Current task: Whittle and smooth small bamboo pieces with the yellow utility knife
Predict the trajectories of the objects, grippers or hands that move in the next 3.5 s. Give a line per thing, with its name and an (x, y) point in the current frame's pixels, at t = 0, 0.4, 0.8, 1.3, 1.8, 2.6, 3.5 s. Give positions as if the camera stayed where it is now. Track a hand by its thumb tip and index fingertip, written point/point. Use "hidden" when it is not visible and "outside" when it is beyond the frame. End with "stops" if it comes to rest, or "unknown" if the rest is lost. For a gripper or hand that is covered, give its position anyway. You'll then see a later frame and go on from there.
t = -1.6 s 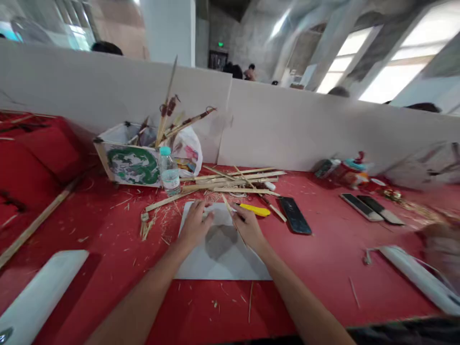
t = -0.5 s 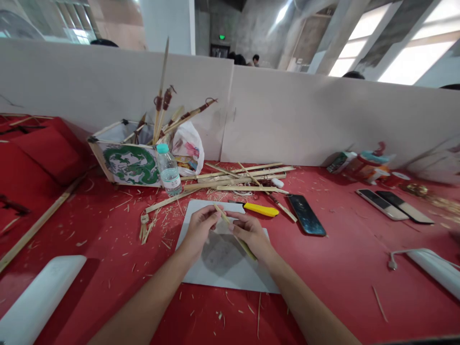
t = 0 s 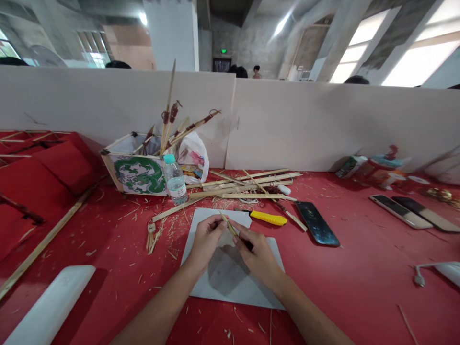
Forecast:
left hand: (230, 222)/(230, 218) (227, 219)/(224, 222) (223, 218)/(221, 220) (219, 215)/(218, 220) (214, 213)/(212, 220) unknown
right hand: (236, 238)/(227, 219) (234, 241)/(224, 221) (234, 243)/(223, 223) (233, 244)/(223, 223) (233, 244)/(223, 225) (236, 242)/(227, 225) (241, 232)/(236, 223)

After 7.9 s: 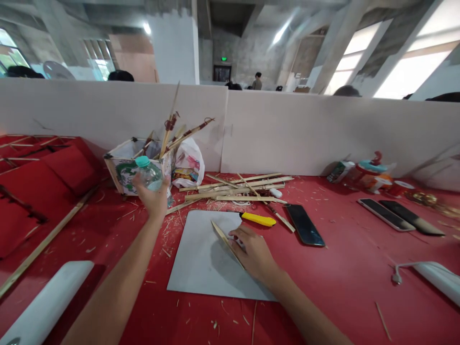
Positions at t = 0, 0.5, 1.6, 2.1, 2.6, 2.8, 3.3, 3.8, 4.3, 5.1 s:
small pointed bamboo piece: (226, 242) (225, 238) (225, 229) (225, 229) (226, 230) (225, 232) (226, 226) (229, 232) (226, 232) (242, 233)
right hand: (233, 238)/(229, 236) (233, 249)/(227, 241) (239, 236)/(228, 231) (239, 237)/(229, 231) (238, 236)/(229, 231) (238, 237)/(229, 232) (238, 234)/(231, 231) (235, 238)/(227, 231) (232, 240)/(224, 228) (245, 238)/(238, 226)

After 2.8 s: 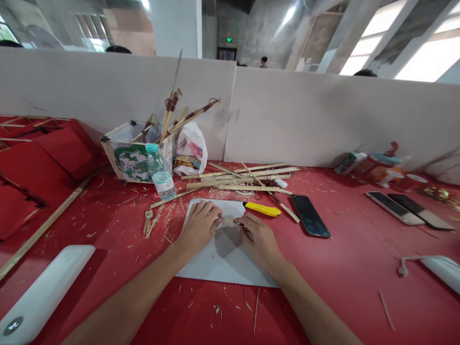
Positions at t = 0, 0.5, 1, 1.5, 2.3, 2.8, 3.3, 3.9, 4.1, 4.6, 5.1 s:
small pointed bamboo piece: (229, 221) (230, 216) (233, 221) (230, 222) (247, 224) (233, 223) (233, 222) (235, 231) (228, 220) (228, 222) (227, 224)
left hand: (221, 218)/(221, 218) (216, 209)/(213, 202) (223, 214)/(223, 217) (225, 217)/(225, 222) (216, 221)/(220, 216) (227, 241)/(226, 218) (228, 241)/(226, 217) (230, 242)/(225, 217) (228, 241)/(225, 217) (226, 237)/(225, 217) (225, 236)/(223, 215)
right hand: (242, 227)/(233, 222) (243, 224)/(235, 221) (240, 228)/(231, 220) (237, 230)/(228, 218) (250, 228)/(242, 216) (245, 239)/(237, 219) (243, 239)/(237, 219) (249, 249)/(238, 229) (239, 237)/(234, 219) (239, 240)/(233, 223) (239, 241)/(232, 224)

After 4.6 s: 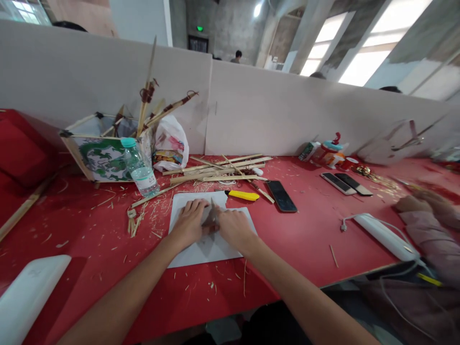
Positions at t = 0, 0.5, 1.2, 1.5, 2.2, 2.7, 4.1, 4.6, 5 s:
small pointed bamboo piece: (215, 209) (214, 212) (220, 220) (214, 205) (219, 221) (225, 222) (218, 214) stops
left hand: (214, 223)/(211, 206) (213, 222)/(209, 203) (215, 224)/(209, 203) (213, 224)/(210, 204) (215, 224)/(209, 202) (218, 225)/(210, 201) (201, 197)/(200, 195) (196, 195)/(197, 197) (195, 193)/(195, 196)
right hand: (225, 224)/(219, 209) (226, 224)/(218, 211) (234, 235)/(224, 218) (223, 222)/(218, 207) (234, 237)/(222, 219) (235, 227)/(223, 217) (220, 213)/(210, 208) (220, 214)/(211, 210) (218, 216)/(208, 212)

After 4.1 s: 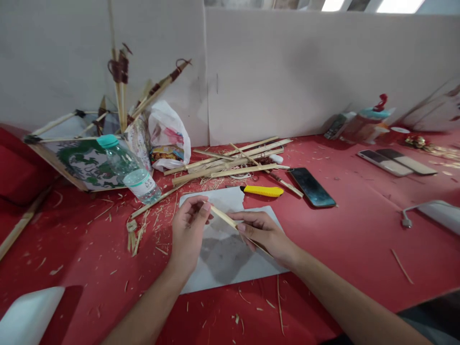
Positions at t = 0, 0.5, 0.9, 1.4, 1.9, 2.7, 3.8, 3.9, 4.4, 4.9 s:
small pointed bamboo piece: (234, 224) (234, 226) (235, 228) (233, 228) (229, 222) (228, 220) (212, 208) (208, 211) (204, 204) (210, 199)
yellow utility knife: (262, 190) (262, 190) (262, 190) (262, 190) (262, 190) (262, 190) (262, 190) (262, 190) (258, 191) (250, 194)
left hand: (209, 204)/(207, 200) (202, 203)/(204, 203) (200, 200)/(201, 202) (201, 201)/(201, 202) (204, 202)/(204, 208) (226, 213)/(221, 210) (220, 213)/(221, 214) (212, 210)/(214, 212) (208, 211)/(210, 213) (212, 214)/(217, 216)
right hand: (236, 225)/(222, 217) (236, 226)/(224, 218) (234, 229)/(221, 223) (235, 229)/(223, 222) (232, 225)/(220, 227) (233, 223)/(226, 232) (235, 219)/(232, 230) (244, 211)/(238, 214) (258, 193)/(257, 188) (250, 201)/(249, 191)

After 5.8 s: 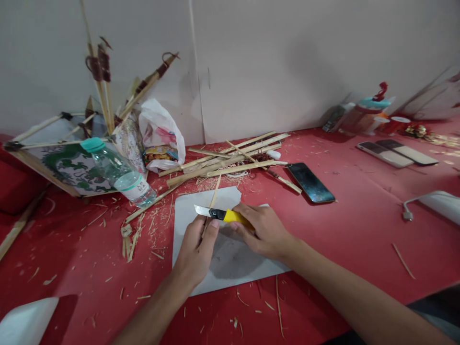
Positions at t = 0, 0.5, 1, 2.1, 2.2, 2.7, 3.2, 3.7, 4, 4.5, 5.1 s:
small pointed bamboo piece: (213, 203) (214, 201) (214, 203) (203, 209) (202, 209) (207, 199) (213, 202) stops
yellow utility knife: (233, 218) (233, 217) (234, 220) (242, 204) (241, 204) (234, 213) (231, 218) stops
left hand: (216, 220)/(217, 230) (218, 216)/(215, 233) (216, 216)/(215, 237) (202, 206)/(214, 213) (203, 207)/(215, 213) (211, 210)/(210, 222) (218, 214)/(211, 232) (215, 215)/(215, 222) (216, 213)/(209, 232) (215, 212)/(208, 227) (214, 211)/(202, 233)
right hand: (231, 225)/(230, 216) (231, 226)/(231, 214) (230, 229)/(231, 217) (237, 207)/(241, 206) (236, 209)/(240, 208) (230, 220)/(232, 213) (229, 224)/(230, 212) (227, 227)/(228, 215) (228, 225)/(231, 213) stops

